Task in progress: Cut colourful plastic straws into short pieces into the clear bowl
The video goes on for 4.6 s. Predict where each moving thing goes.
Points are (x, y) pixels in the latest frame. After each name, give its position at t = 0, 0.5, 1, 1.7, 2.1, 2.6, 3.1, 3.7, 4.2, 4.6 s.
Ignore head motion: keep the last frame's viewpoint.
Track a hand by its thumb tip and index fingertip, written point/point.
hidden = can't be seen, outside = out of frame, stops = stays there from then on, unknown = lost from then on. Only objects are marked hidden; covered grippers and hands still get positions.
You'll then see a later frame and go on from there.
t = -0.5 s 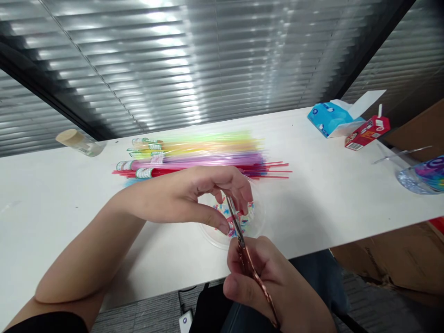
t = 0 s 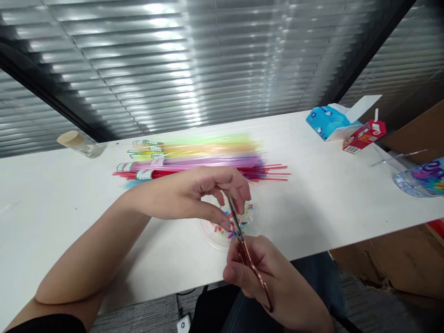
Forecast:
rose-gold scissors: (242, 242) (242, 235) (257, 231) (308, 142) (280, 137) (273, 146) (272, 149) (276, 145) (268, 145) (279, 137)
left hand: (233, 227)/(249, 208) (234, 211)/(246, 199) (228, 200)/(241, 198) (237, 196)/(240, 201) (236, 209)/(238, 213) (228, 187)/(230, 189) (201, 171)/(197, 151) (207, 169)/(201, 148) (207, 168)/(197, 146) (207, 168)/(196, 146)
right hand: (217, 271)/(234, 280) (221, 252)/(231, 265) (238, 248)/(241, 260) (282, 139)/(288, 151) (266, 148)/(273, 147) (269, 163)/(270, 153) (263, 167)/(270, 155) (262, 162)/(273, 152) (256, 157)/(266, 151) (261, 148)/(273, 145)

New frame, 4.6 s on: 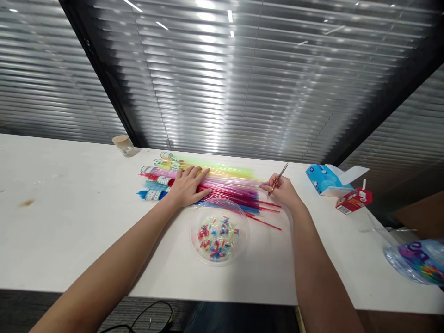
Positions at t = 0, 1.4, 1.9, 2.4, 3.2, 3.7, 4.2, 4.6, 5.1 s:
rose-gold scissors: (277, 180) (375, 192) (379, 195) (384, 198) (279, 180) (260, 181) (273, 174) (299, 173) (272, 174)
pale translucent straws: (216, 179) (282, 183) (286, 183) (290, 183) (220, 179) (215, 181) (216, 172) (234, 155) (214, 170)
left hand: (212, 190)/(209, 170) (212, 189)/(209, 172) (213, 189)/(211, 172) (212, 187)/(211, 172) (213, 188)/(209, 182) (213, 189)/(208, 185) (213, 190)/(208, 187) (213, 188)/(213, 179) (211, 183)/(214, 174)
right hand: (260, 186)/(272, 186) (345, 183)/(363, 187) unknown

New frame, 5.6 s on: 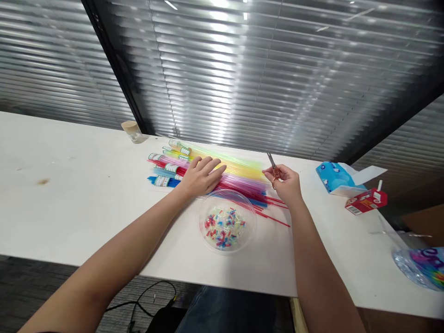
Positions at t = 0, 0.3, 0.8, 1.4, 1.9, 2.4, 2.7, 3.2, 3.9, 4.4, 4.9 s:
rose-gold scissors: (275, 169) (271, 167) (272, 168) (250, 178) (257, 177) (268, 169) (267, 167) (265, 168) (276, 168) (278, 193) (230, 281)
pale translucent straws: (219, 160) (220, 158) (216, 154) (205, 172) (197, 174) (195, 174) (195, 175) (193, 175) (188, 177) (142, 217) (134, 235)
left hand: (219, 176)/(226, 169) (225, 189)/(229, 170) (226, 186)/(230, 166) (223, 176)/(226, 165) (226, 176)/(219, 175) (223, 173)/(219, 174) (221, 172)/(220, 173) (222, 174)/(219, 175) (214, 167)/(211, 170) (188, 201)/(188, 205) (181, 221)/(183, 225)
right hand: (264, 173)/(266, 173) (266, 172)/(267, 172) (263, 172)/(264, 171) (246, 181)/(247, 182) (247, 180)/(249, 181) (251, 174)/(256, 175) (252, 174)/(258, 172) (252, 173)/(256, 173) (262, 169)/(262, 163) (257, 202)/(269, 203) (218, 295)/(241, 289)

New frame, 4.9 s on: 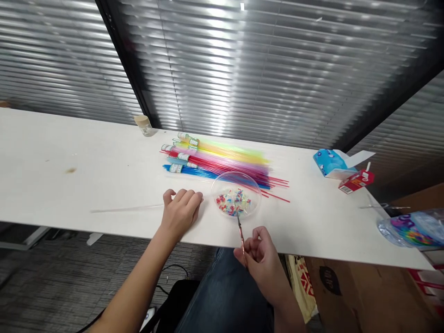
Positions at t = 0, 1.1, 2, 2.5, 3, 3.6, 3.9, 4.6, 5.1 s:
rose-gold scissors: (242, 238) (238, 229) (241, 230) (239, 226) (240, 223) (238, 225) (241, 227) (235, 224) (234, 223)
right hand: (234, 246)/(251, 244) (228, 235)/(241, 244) (237, 234)/(244, 242) (234, 231)/(245, 236) (235, 229)/(244, 238) (232, 231)/(243, 241) (234, 232)/(245, 243) (230, 231)/(242, 242) (228, 229)/(237, 241)

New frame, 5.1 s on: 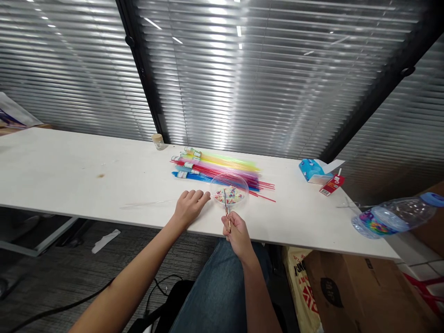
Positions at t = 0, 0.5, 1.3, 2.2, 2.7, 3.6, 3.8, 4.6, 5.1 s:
left hand: (207, 196)/(206, 196) (207, 195)/(205, 196) (208, 197)/(211, 191) (199, 193)/(202, 194) (198, 193)/(201, 195) (202, 193)/(203, 194) stops
right hand: (222, 215)/(229, 226) (222, 216)/(231, 227) (220, 215)/(228, 227) (231, 211)/(235, 223) (229, 212)/(235, 223) stops

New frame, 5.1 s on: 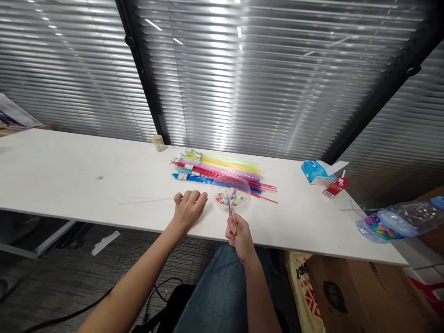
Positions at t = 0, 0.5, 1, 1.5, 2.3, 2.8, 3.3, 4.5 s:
right hand: (228, 215)/(233, 229) (228, 215)/(233, 229) (228, 216)/(234, 228) (226, 216)/(233, 228) (226, 217)/(232, 227) (227, 215)/(223, 220) (225, 218)/(225, 225) (227, 215)/(224, 226)

